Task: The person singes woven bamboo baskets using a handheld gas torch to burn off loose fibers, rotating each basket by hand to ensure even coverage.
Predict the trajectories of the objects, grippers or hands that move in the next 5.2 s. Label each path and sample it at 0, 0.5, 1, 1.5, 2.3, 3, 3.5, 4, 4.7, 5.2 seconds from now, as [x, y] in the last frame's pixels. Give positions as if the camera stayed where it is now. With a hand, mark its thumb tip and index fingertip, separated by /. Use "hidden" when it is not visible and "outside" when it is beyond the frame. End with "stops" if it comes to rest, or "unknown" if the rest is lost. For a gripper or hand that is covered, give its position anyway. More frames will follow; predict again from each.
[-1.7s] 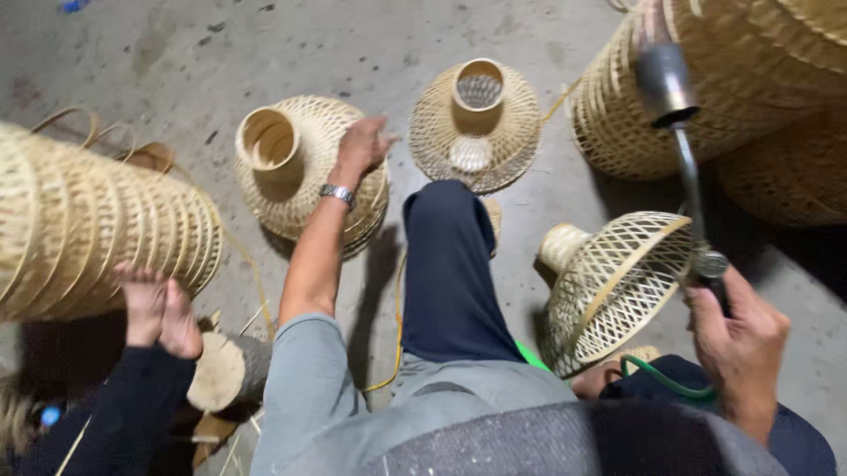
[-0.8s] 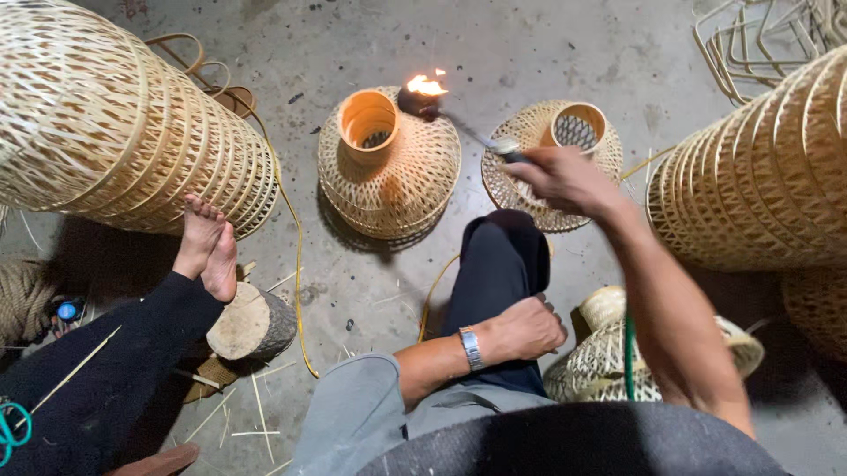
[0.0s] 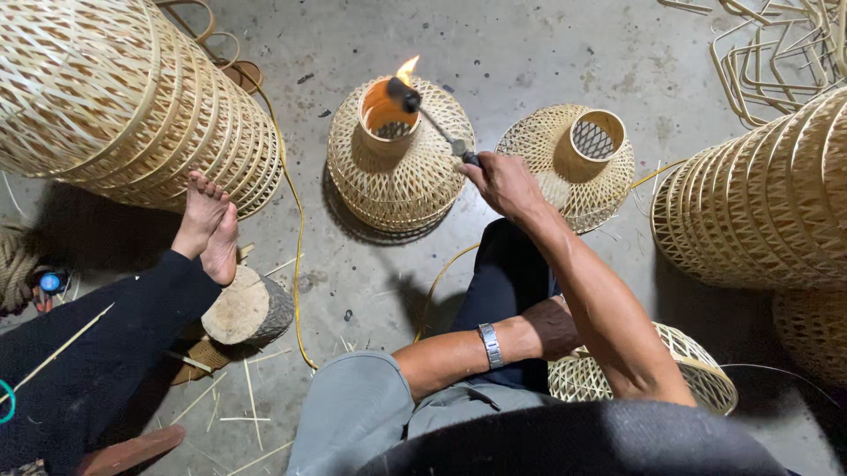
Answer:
handheld gas torch: [438, 128] [431, 129] [426, 110] [564, 114] [747, 308] [742, 311] [726, 298] [696, 252] [653, 204] [661, 213]
left hand: [584, 348]/[598, 332] [589, 332]/[607, 320] [564, 320]/[584, 309] [478, 204]/[472, 196] [345, 58]/[350, 65] [370, 73]/[370, 73] [382, 80]/[385, 76] [502, 206]/[501, 193] [593, 119]/[576, 117] [575, 147]/[570, 138]
right hand: [459, 167]/[482, 176] [451, 164]/[472, 172] [438, 146]/[462, 159] [594, 185]/[595, 173] [763, 401]/[747, 398] [747, 400]/[733, 402] [733, 387]/[722, 393] [704, 307]/[709, 323] [654, 233]/[655, 260] [661, 253]/[658, 279]

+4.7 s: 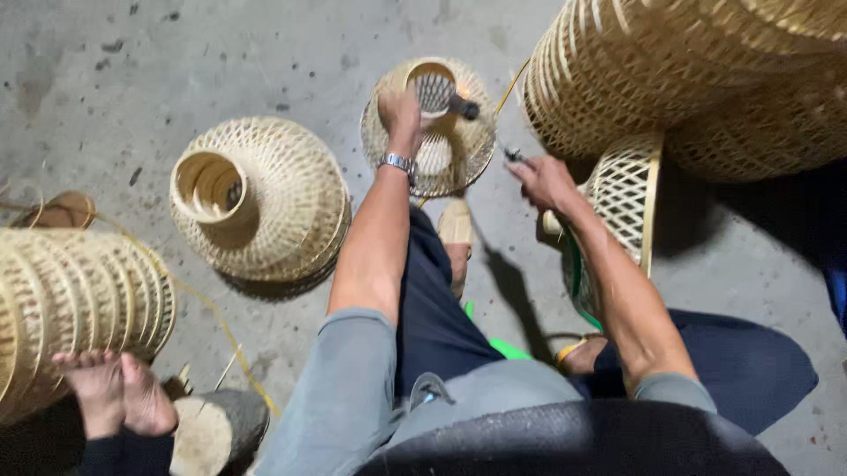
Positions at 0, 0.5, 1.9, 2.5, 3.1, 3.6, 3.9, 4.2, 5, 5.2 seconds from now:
handheld gas torch: [495, 138] [508, 141] [702, 265] [765, 298] [766, 237] [655, 161] [661, 137] [622, 167] [630, 248] [625, 243]
woven bamboo basket with narrow neck: [429, 127] [422, 124] [593, 89] [650, 121] [632, 175] [632, 218] [601, 192] [565, 123] [530, 29] [533, 31]
left hand: [409, 85]/[396, 89] [418, 112]/[411, 106] [504, 146]/[525, 95] [589, 121]/[604, 111] [601, 154]/[601, 148] [598, 251]/[611, 231] [538, 296]/[526, 262] [517, 223]/[517, 200] [489, 137]/[470, 90] [489, 141]/[469, 86]
right hand: [509, 163]/[525, 184] [525, 176]/[537, 197] [733, 364]/[720, 345] [789, 405]/[765, 401] [743, 349]/[754, 327] [629, 261]/[653, 244] [625, 246]/[639, 237] [592, 264]/[619, 264] [658, 340]/[656, 318] [647, 336]/[646, 310]

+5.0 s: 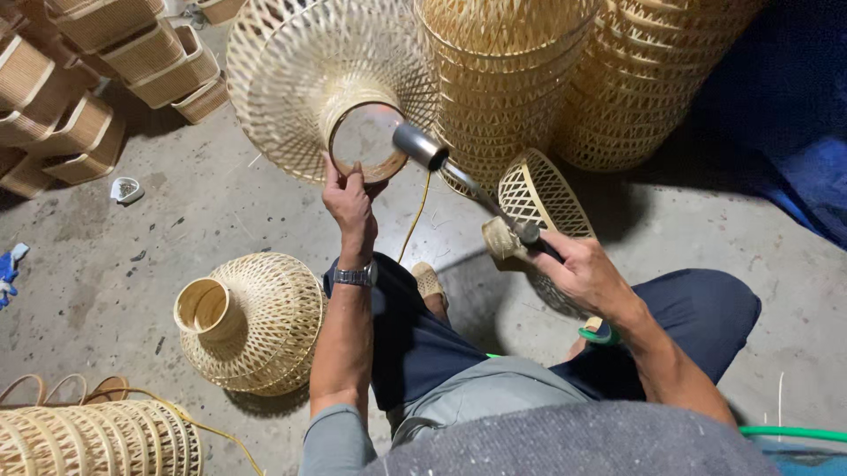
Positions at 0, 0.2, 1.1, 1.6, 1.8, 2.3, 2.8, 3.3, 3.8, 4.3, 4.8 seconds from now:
handheld gas torch: [474, 189] [462, 184] [484, 186] [483, 172] [503, 161] [473, 201] [493, 185] [467, 197] [465, 192] [475, 177] [466, 195]
woven bamboo basket with narrow neck: [339, 86] [339, 85] [341, 90] [335, 88] [334, 102] [357, 135] [381, 110] [352, 99] [307, 87] [320, 101] [320, 95]
left hand: [357, 163]/[334, 141] [357, 165]/[331, 138] [277, 170]/[284, 146] [277, 128]/[276, 124] [282, 114]/[275, 112] [331, 121]/[303, 123] [308, 150]/[287, 138] [310, 173]/[298, 175] [311, 183]/[292, 186] [289, 188]/[298, 168] [290, 191]/[303, 170]
right hand: [537, 251]/[529, 236] [522, 249]/[513, 230] [539, 236]/[528, 222] [533, 231]/[521, 225] [536, 228]/[528, 229] [519, 244]/[513, 238] [530, 248]/[527, 246] [510, 256]/[504, 248] [515, 245]/[511, 230] [514, 247]/[507, 233] [512, 247]/[505, 233]

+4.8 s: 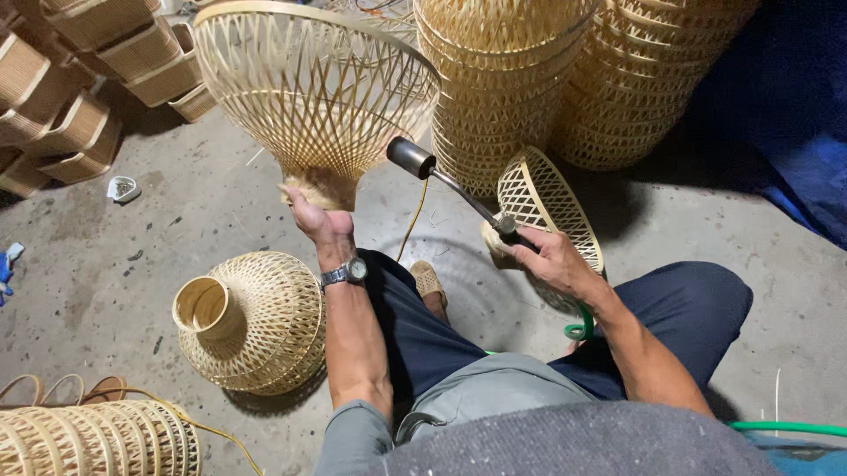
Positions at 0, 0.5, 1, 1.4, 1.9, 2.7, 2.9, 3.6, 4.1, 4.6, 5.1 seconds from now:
handheld gas torch: [464, 196] [487, 172] [463, 204] [488, 165] [458, 203] [475, 175] [466, 173] [451, 176] [475, 109] [482, 126] [561, 73]
woven bamboo basket with narrow neck: [318, 95] [328, 99] [328, 100] [319, 95] [328, 102] [320, 104] [316, 98] [305, 97] [324, 88] [323, 96] [367, 130]
left hand: [288, 192]/[301, 170] [290, 186]/[294, 169] [291, 184]/[291, 166] [284, 183]/[289, 171] [306, 184]/[295, 165] [303, 184]/[293, 167] [295, 183]/[295, 164] [351, 190]/[350, 175] [334, 194]/[344, 171] [325, 198]/[329, 179] [293, 195]/[294, 168]
right hand: [511, 247]/[503, 234] [519, 247]/[511, 232] [511, 255]/[503, 246] [520, 249]/[513, 239] [504, 262]/[494, 251] [506, 250]/[498, 242] [508, 249]/[498, 237] [515, 239]/[501, 229] [536, 181]/[525, 177] [551, 171]/[544, 174] [652, 131]/[635, 134]

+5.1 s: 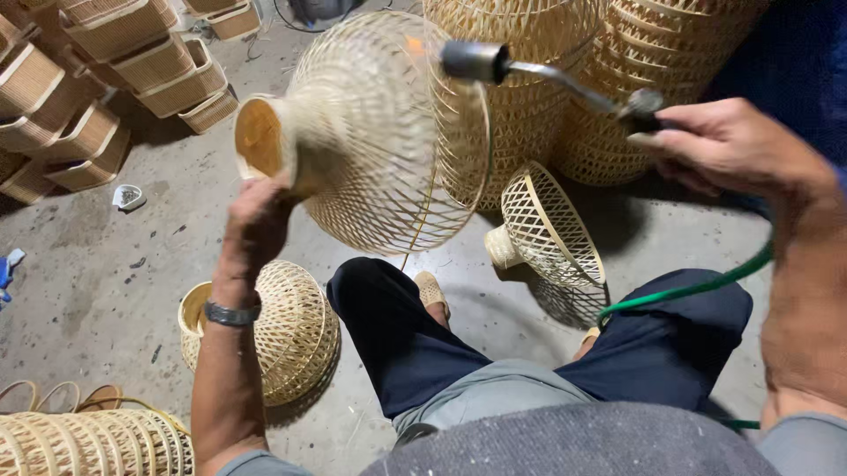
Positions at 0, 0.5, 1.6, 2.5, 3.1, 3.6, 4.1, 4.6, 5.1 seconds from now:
handheld gas torch: [569, 83] [582, 57] [531, 134] [572, 70] [483, 134] [473, 146] [535, 163] [514, 208] [480, 190]
woven bamboo basket with narrow neck: [377, 135] [346, 147] [364, 152] [436, 191] [442, 166] [418, 148] [361, 137] [329, 127] [330, 126]
left hand: [303, 197]/[305, 170] [278, 204]/[281, 186] [324, 208]/[337, 190] [351, 241]/[375, 215] [346, 244]/[321, 213] [337, 240]/[306, 214] [309, 231]/[257, 203] [276, 217]/[224, 197] [269, 215]/[228, 191]
right hand: [658, 141]/[641, 144] [656, 119]/[647, 139] [575, 181]/[586, 197] [572, 137]/[591, 141] [551, 199]/[543, 186] [516, 209]/[521, 192] [584, 227]/[590, 207] [566, 264]/[566, 242] [527, 252]/[517, 237]

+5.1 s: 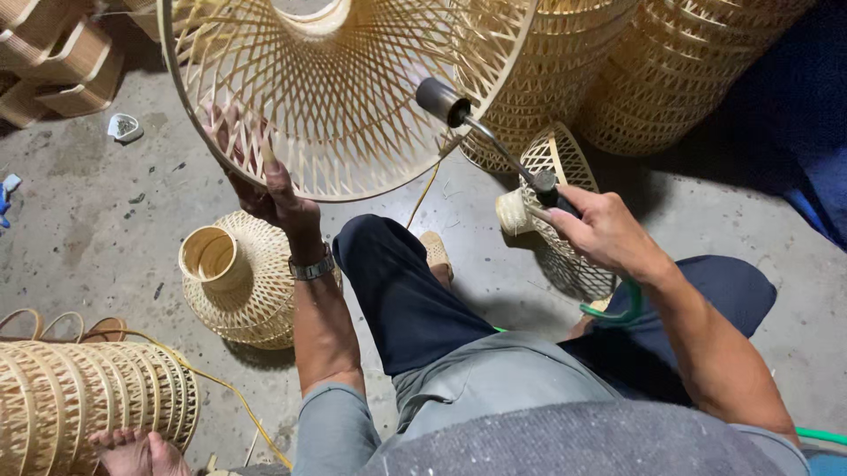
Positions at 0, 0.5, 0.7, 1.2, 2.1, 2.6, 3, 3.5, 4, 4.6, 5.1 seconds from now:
handheld gas torch: [502, 149] [469, 147] [444, 174] [524, 144] [523, 137] [539, 120] [509, 122] [503, 108] [569, 133] [612, 109] hidden
woven bamboo basket with narrow neck: [341, 63] [382, 64] [418, 65] [533, 78] [529, 110] [458, 100] [462, 99] [477, 83] [323, 97] [119, 225] [236, 257]
left hand: [272, 161]/[226, 131] [280, 156]/[239, 120] [296, 155]/[263, 137] [381, 164]/[366, 137] [405, 170]/[386, 134] [382, 154]/[361, 109] [379, 144]/[355, 111] [359, 148]/[332, 114] [232, 164]/[193, 142] [207, 234]/[183, 222] [284, 277]/[244, 260]
right hand: [546, 221]/[537, 204] [519, 209]/[513, 209] [509, 220]/[505, 223] [575, 223]/[563, 221] [580, 231]/[572, 205] [604, 208]/[595, 172] [577, 205]/[563, 181] [553, 180]/[554, 162] [616, 224]/[611, 207] [656, 209]/[668, 238] unknown

